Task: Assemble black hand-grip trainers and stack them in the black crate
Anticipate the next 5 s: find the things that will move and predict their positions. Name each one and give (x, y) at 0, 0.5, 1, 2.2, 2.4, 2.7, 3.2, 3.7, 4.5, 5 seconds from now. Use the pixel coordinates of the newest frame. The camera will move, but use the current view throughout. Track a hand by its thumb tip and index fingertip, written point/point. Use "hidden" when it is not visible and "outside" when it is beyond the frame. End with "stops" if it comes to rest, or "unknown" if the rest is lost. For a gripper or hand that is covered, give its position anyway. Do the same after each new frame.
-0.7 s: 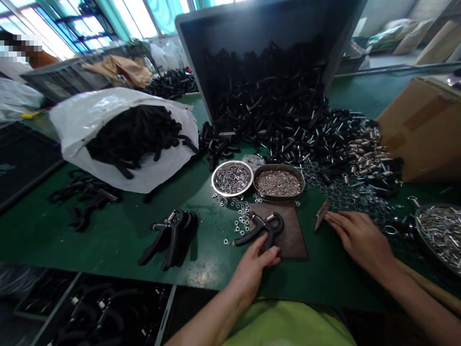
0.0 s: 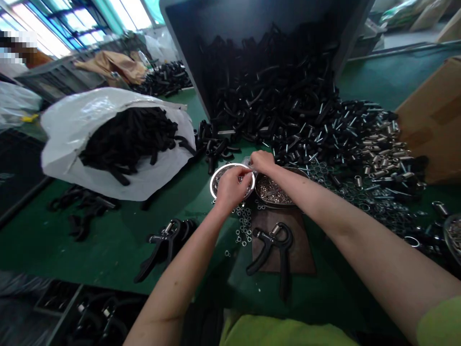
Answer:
wooden-handled hammer: (390, 270) (382, 264) (382, 264) (402, 279) (382, 273) (347, 278) (344, 266) (355, 279) (353, 292) (350, 290)
left hand: (251, 175)/(252, 173) (254, 166)/(251, 161) (253, 164)/(253, 161) (278, 245)/(278, 242) (279, 245)/(278, 242) (278, 248)/(277, 245) (279, 249)/(277, 247) (280, 252)/(278, 251) (280, 252)/(277, 251) (280, 254)/(277, 255)
right hand: (249, 166)/(253, 164) (272, 163)/(269, 160) (283, 224)/(282, 228) (360, 253)/(364, 242) (359, 252)/(357, 245) (333, 254)/(315, 232) (326, 248)/(310, 230) (343, 263)/(324, 240) (340, 277)/(321, 253) (339, 277)/(319, 253)

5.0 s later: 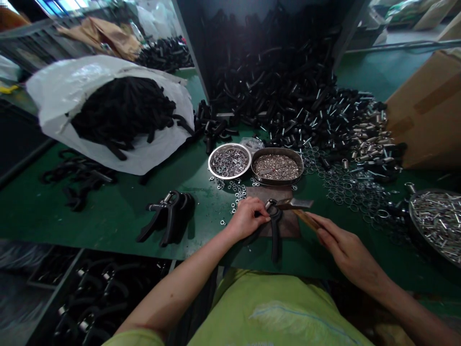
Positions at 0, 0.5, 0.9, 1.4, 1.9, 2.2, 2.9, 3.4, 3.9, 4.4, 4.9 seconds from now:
wooden-handled hammer: (326, 236) (327, 240) (326, 238) (315, 246) (319, 239) (319, 233) (338, 219) (347, 213) (371, 233) stops
black hand-grip trainer: (269, 222) (269, 223) (268, 222) (266, 221) (267, 222) (267, 221) (166, 211) (170, 212) stops
black hooked grip handle: hidden hidden hidden hidden hidden hidden hidden hidden (213, 121) (207, 186) (216, 187)
left hand: (270, 219)/(268, 220) (269, 222)/(269, 216) (264, 215)/(261, 211) (259, 229)/(256, 228) (259, 230)/(256, 228) (259, 230)/(256, 227) (159, 212)/(157, 211) (206, 147)/(205, 148) (223, 122)/(219, 118) (222, 185)/(216, 183) (216, 190)/(219, 189)
right hand: (318, 230)/(304, 214) (321, 235)/(306, 218) (320, 233)/(303, 215) (309, 238)/(285, 218) (312, 237)/(291, 216) (310, 229)/(292, 208) unknown

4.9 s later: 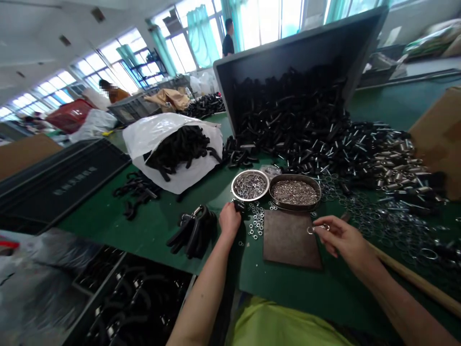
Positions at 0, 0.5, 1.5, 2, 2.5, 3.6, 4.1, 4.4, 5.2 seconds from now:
black hooked grip handle: (236, 208) (269, 243) (286, 257) (294, 267) (292, 252) (279, 245) (282, 249) (277, 247) (271, 229)
silver coil spring: (320, 228) (294, 246) (298, 236) (311, 251) (296, 224) (277, 218) (277, 220) (271, 219) (278, 208)
black grip handle with adjuster screw: hidden hidden hidden hidden hidden hidden (293, 246) (289, 243) (282, 229)
left hand: (236, 210)/(239, 210) (289, 247)/(287, 242) (305, 252)/(299, 250) (315, 269)/(308, 265) (288, 221)/(305, 243) (276, 221)/(284, 233) (281, 229)/(283, 232) (277, 228)/(279, 230) (284, 228)/(269, 219)
right hand: (314, 227)/(314, 225) (293, 248)/(292, 243) (297, 239)/(292, 235) (330, 203)/(326, 203) (308, 225)/(307, 228) unknown

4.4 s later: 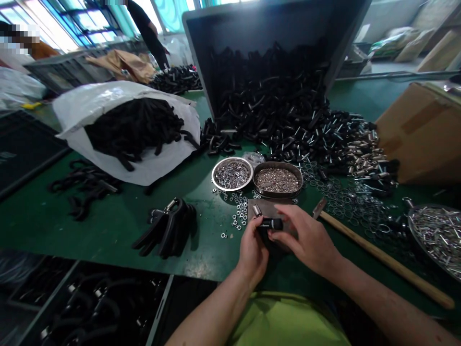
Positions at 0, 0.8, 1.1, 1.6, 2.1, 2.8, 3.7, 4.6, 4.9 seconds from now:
black hooked grip handle: (264, 238) (256, 220) (257, 226) (262, 232) (264, 230) (265, 231) (268, 230) (241, 223) (251, 225)
silver coil spring: (257, 210) (264, 197) (266, 224) (274, 216) (273, 216) (278, 217) (276, 215) (245, 200) (259, 199)
black grip handle with adjuster screw: (276, 234) (268, 219) (263, 223) (269, 230) (270, 230) (271, 231) (272, 232) (246, 224) (258, 226)
left hand: (263, 219)/(265, 221) (270, 218)/(255, 209) (271, 235)/(258, 218) (279, 246)/(266, 220) (276, 244)/(267, 221) (275, 246)/(268, 222) (274, 246)/(274, 217) (233, 203)/(245, 209) (243, 204)/(256, 209)
right hand: (276, 225)/(272, 220) (274, 210)/(270, 213) (259, 206)/(263, 213) (232, 172)/(232, 173) (268, 202)/(268, 205) (281, 217)/(276, 210) (245, 159)/(248, 158) (258, 166)/(254, 166) (266, 208)/(266, 211)

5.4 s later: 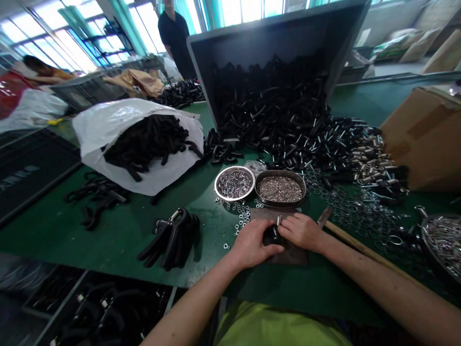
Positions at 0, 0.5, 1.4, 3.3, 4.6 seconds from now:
wooden-handled hammer: (378, 259) (390, 268) (370, 266) (383, 268) (383, 268)
black hooked grip handle: (268, 235) (267, 241) (267, 239) (264, 240) (262, 256)
silver coil spring: (279, 221) (280, 227) (280, 226) (291, 221) (279, 246)
black grip handle with adjuster screw: (277, 236) (275, 240) (274, 240) (293, 261) (283, 276)
left hand: (283, 250)/(276, 225) (280, 259)/(273, 233) (282, 256)/(271, 233) (298, 267)/(281, 233) (283, 277)/(268, 233)
right hand: (281, 230)/(281, 231) (346, 241)/(351, 238) (334, 245)/(328, 227) (297, 235)/(289, 234) (272, 250)/(274, 254)

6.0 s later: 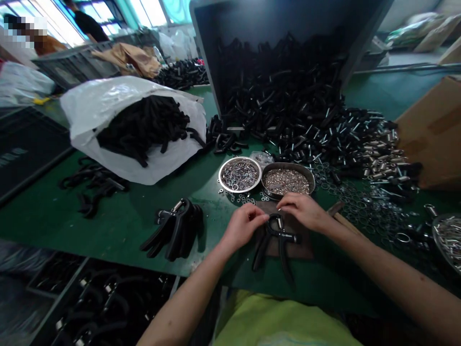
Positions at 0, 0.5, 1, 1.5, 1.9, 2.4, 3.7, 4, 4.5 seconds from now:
wooden-handled hammer: (385, 255) (385, 255) (385, 255) (395, 266) (353, 253) (398, 259) hidden hidden (393, 256)
black hooked grip handle: (262, 244) (267, 238) (268, 234) (268, 235) (267, 233) (277, 237) (283, 242) stops
black grip handle with adjuster screw: (284, 255) (284, 254) (283, 254) (284, 254) (283, 252) (260, 229) (264, 234) stops
left hand: (267, 214)/(265, 218) (274, 228)/(273, 232) (278, 235)/(276, 235) (272, 245)/(279, 232) (267, 247)/(278, 233) (283, 250)/(280, 234) (259, 157)/(256, 156) (261, 160)/(259, 155) (264, 156)/(264, 154)
right hand: (281, 206)/(276, 209) (286, 214)/(279, 212) (283, 216)/(278, 218) (350, 236)/(357, 230) (324, 235)/(310, 217) (335, 223)/(328, 211) (272, 155)/(270, 151) (288, 180)/(285, 179) (283, 210)/(282, 212)

